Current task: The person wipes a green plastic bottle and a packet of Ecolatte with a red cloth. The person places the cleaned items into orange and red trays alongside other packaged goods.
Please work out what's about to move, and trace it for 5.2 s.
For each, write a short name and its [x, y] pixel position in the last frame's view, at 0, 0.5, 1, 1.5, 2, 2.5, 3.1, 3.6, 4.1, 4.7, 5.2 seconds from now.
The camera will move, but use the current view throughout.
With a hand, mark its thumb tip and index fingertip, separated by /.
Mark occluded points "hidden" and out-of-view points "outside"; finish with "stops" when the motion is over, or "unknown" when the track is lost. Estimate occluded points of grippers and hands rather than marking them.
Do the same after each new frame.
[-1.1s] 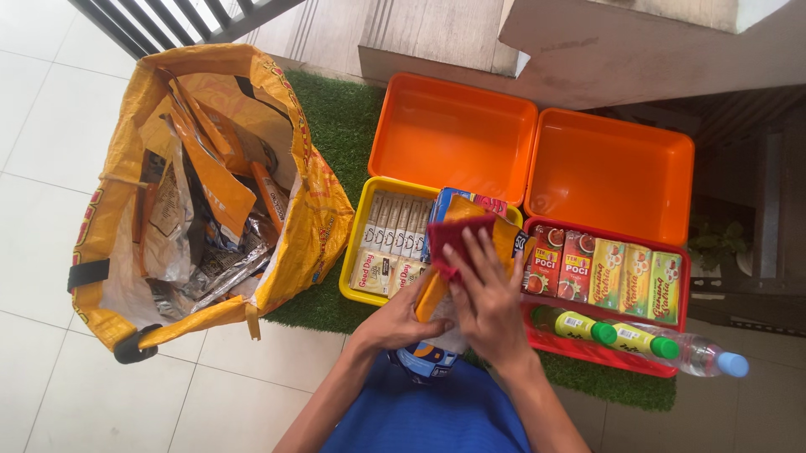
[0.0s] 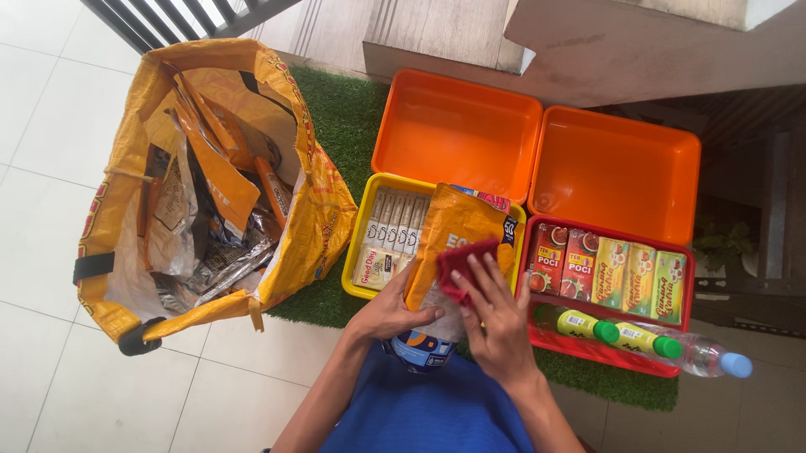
orange Eco Latte packet: [450, 272] [439, 264] [441, 264] [442, 266] [443, 264] [426, 245] [437, 258] [459, 261] [460, 261] [446, 250] [440, 248]
red cloth: [466, 269] [464, 277] [466, 273] [473, 259] [482, 244] [468, 296] [438, 315] [445, 278] [439, 246] [443, 271] [446, 283]
left hand: [442, 316]/[437, 259] [433, 304]/[420, 250] [426, 285]/[427, 255] [404, 255]/[432, 252] [401, 253]/[431, 249] [389, 241]/[425, 235] [386, 239]/[436, 235] [417, 256]/[452, 253] [412, 252]/[446, 242] [409, 241]/[446, 238] [403, 236]/[443, 235]
right hand: [461, 303]/[457, 272] [463, 308]/[459, 277] [461, 311]/[456, 279] [469, 299]/[468, 259] [464, 292]/[476, 245] [456, 347]/[463, 293] [429, 371]/[428, 316] [429, 331]/[433, 280] [418, 292]/[426, 250] [415, 318]/[427, 278] [418, 331]/[427, 292]

